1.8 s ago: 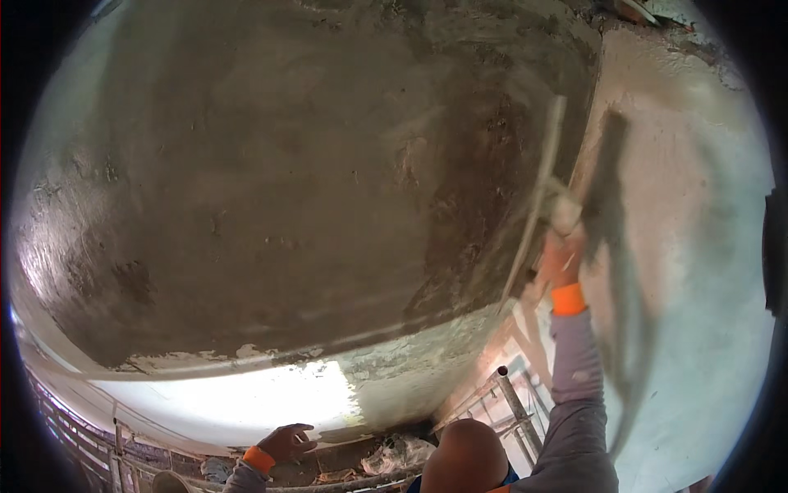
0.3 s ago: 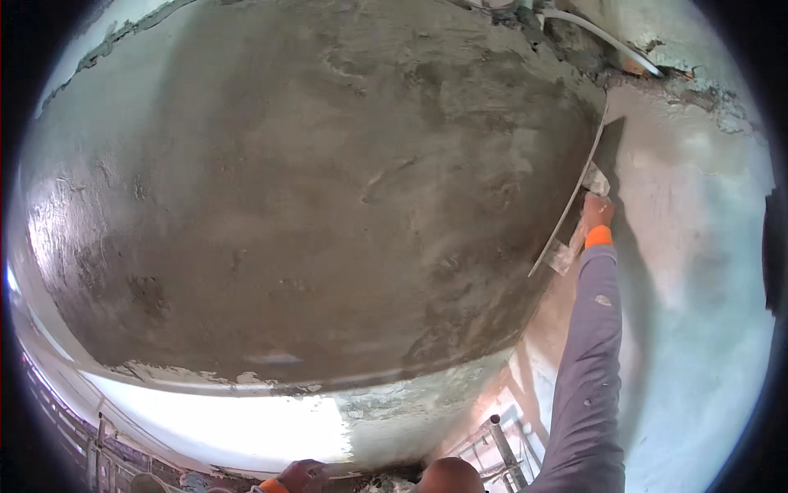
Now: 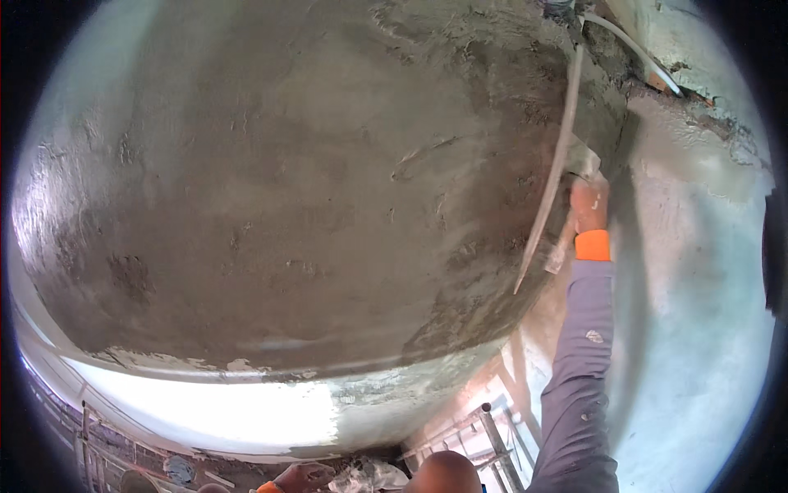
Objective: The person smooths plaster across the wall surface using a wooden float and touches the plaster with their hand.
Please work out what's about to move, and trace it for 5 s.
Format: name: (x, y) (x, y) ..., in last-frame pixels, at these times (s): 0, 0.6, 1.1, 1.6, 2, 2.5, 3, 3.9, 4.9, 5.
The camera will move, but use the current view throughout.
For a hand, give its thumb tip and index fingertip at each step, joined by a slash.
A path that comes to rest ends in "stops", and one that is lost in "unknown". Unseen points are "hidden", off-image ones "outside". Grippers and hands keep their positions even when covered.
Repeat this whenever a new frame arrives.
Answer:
wooden plastering float: (563, 170) (351, 203) (432, 187) (417, 100) (537, 192) (434, 249) (458, 204) (338, 311) (492, 272) (510, 257)
left hand: (328, 477)/(329, 468) (325, 471)/(325, 459) (329, 472)/(330, 459) (330, 473)/(330, 462) (325, 471)/(326, 459) (332, 475)/(333, 465) (334, 479)/(335, 469) (339, 476)/(337, 465) (314, 476)/(313, 466) (317, 481)/(312, 473)
right hand: (574, 175)/(575, 175) (434, 212)/(436, 192) (482, 197)/(486, 174) (451, 110)/(459, 119) (549, 195)/(547, 193) (484, 259)/(492, 253) (492, 240)/(501, 249) (377, 319)/(384, 306) (500, 288)/(498, 274) (506, 271)/(509, 257)

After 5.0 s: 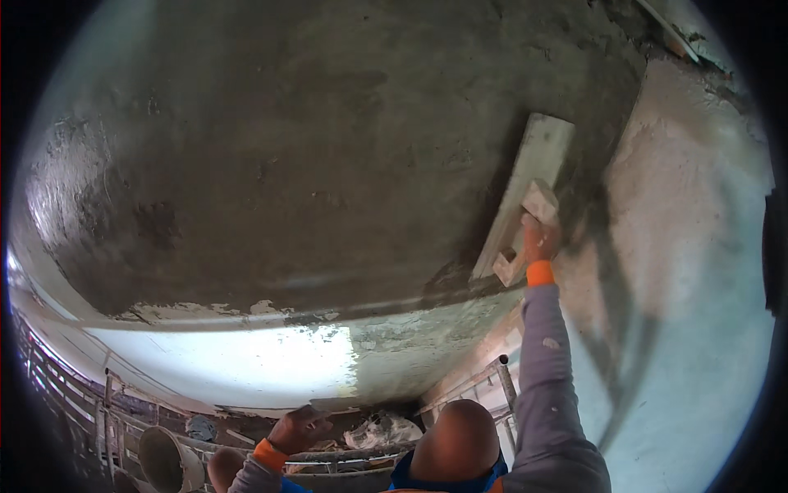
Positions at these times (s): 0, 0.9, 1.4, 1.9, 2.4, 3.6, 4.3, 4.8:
wooden plastering float: (524, 200) (468, 220) (373, 345) (410, 274) (500, 271) (453, 282) (458, 280) (469, 271)
left hand: (330, 425)/(326, 417) (339, 433)/(340, 424) (360, 427)/(359, 416) (358, 413)/(354, 399) (320, 429)/(318, 411) (309, 405)/(311, 397) (310, 400)/(310, 389) (303, 417)/(299, 404)
right hand: (521, 214)/(524, 200) (496, 252)/(502, 241) (380, 353)/(380, 342) (356, 329)/(356, 311) (498, 290)/(504, 263) (433, 319)/(459, 313) (465, 329)/(480, 305) (487, 286)/(493, 268)

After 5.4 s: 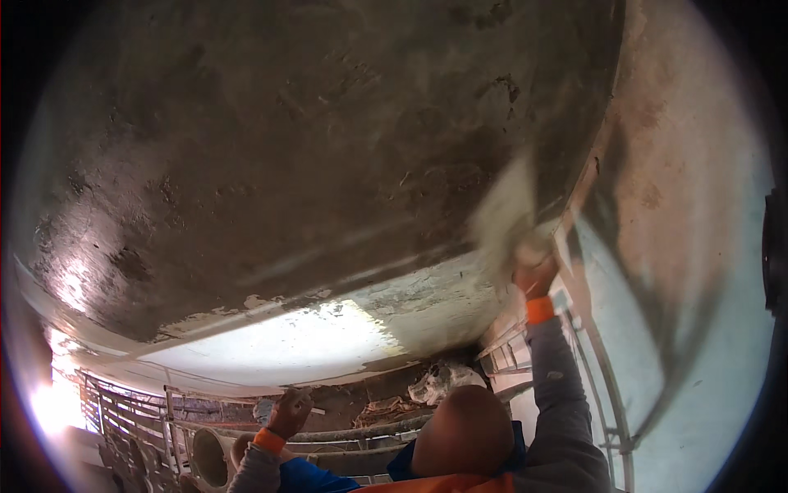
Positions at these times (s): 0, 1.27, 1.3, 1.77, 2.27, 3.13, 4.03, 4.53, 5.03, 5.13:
wooden plastering float: (507, 224) (478, 230) (466, 228) (498, 255) (546, 176) (626, 101) (507, 50) (551, 102) (409, 181) (505, 160)
left hand: (308, 401)/(308, 392) (279, 404)/(279, 400) (276, 405)/(276, 400) (268, 404)/(266, 397) (274, 368)/(274, 355) (265, 356)/(263, 346) (291, 384)/(286, 369) (303, 385)/(300, 370) (316, 388)/(314, 372) (310, 394)/(307, 379)
right hand: (518, 241)/(529, 228) (505, 249)/(508, 243) (484, 251)/(491, 243) (507, 254)/(507, 254) (550, 192)/(553, 173) (634, 106)/(633, 103) (547, 82)/(565, 73) (568, 102)/(568, 105) (455, 210)/(443, 177) (517, 177)/(520, 148)

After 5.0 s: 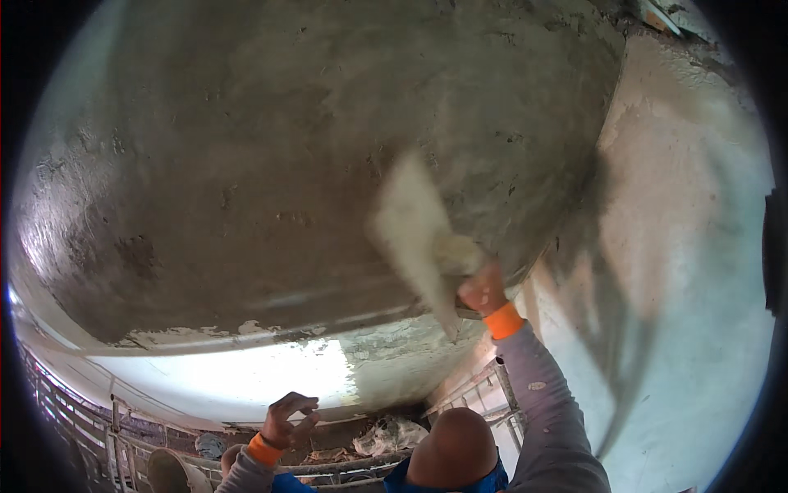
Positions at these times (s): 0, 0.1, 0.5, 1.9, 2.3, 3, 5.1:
wooden plastering float: (425, 243) (491, 236) (435, 235) (518, 34) (470, 157) (349, 155) (603, 118)
left hand: (317, 414)/(316, 399) (308, 421)/(305, 407) (325, 411)/(323, 395) (332, 416)/(328, 402) (346, 418)/(342, 405) (346, 415)/(345, 401) (356, 420)/(355, 413)
right hand: (456, 269)/(453, 244) (499, 249)/(504, 227) (461, 258)/(461, 243) (556, 53)/(572, 33) (519, 152)/(524, 136) (413, 158)/(418, 143) (614, 114)/(613, 117)

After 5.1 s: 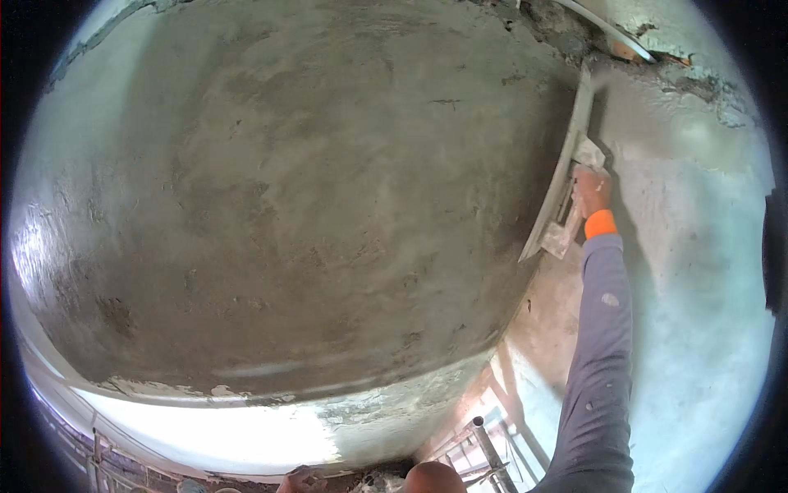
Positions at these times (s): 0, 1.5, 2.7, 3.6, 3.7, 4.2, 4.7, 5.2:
wooden plastering float: (566, 169) (532, 260) (436, 229) (386, 192) (402, 239) (342, 138) (335, 366) (357, 273)
left hand: (325, 483)/(324, 476) (332, 491)/(331, 476) outside/(309, 483) (321, 482)/(321, 470) (324, 479)/(324, 464) (321, 488)/(322, 474) (302, 483)/(303, 467) (298, 480)/(297, 465)
right hand: (578, 163)/(577, 167) (543, 264)/(540, 262) (462, 264)/(459, 249) (438, 210)/(441, 183) (447, 240)/(450, 215) (378, 150)/(397, 152) (366, 374)/(363, 358) (394, 294)/(407, 277)

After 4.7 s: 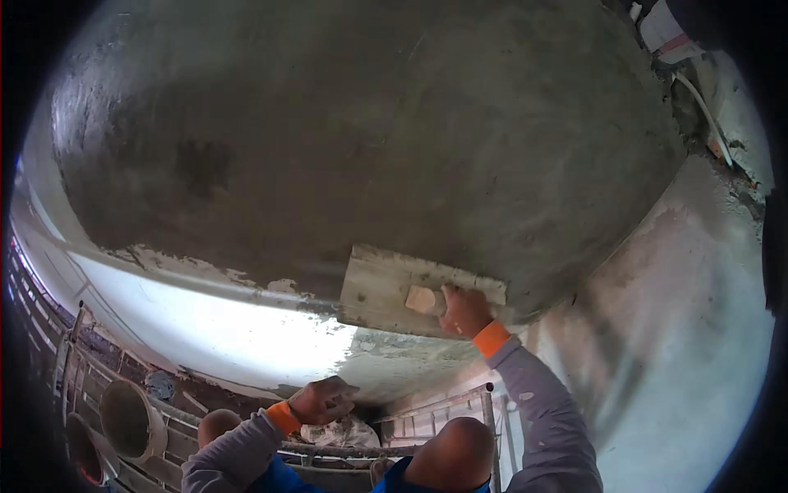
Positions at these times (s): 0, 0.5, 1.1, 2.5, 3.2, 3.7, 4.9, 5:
wooden plastering float: (419, 293) (487, 216) (461, 298) (500, 320) (465, 176) (568, 275) (535, 313) (521, 308)
left hand: (350, 405)/(355, 388) (342, 401)/(347, 385) (517, 125)/(524, 51) (526, 138)/(540, 63) (353, 397)/(354, 373) (333, 410)/(330, 378) (336, 429)/(332, 397) (331, 428)/(326, 398)
right hand: (446, 309)/(449, 293) (512, 246)/(526, 237) (474, 329)/(483, 308) (494, 335)/(506, 327) (443, 217)/(453, 222) (554, 279)/(551, 279) (533, 323)/(544, 318) (514, 318)/(525, 310)

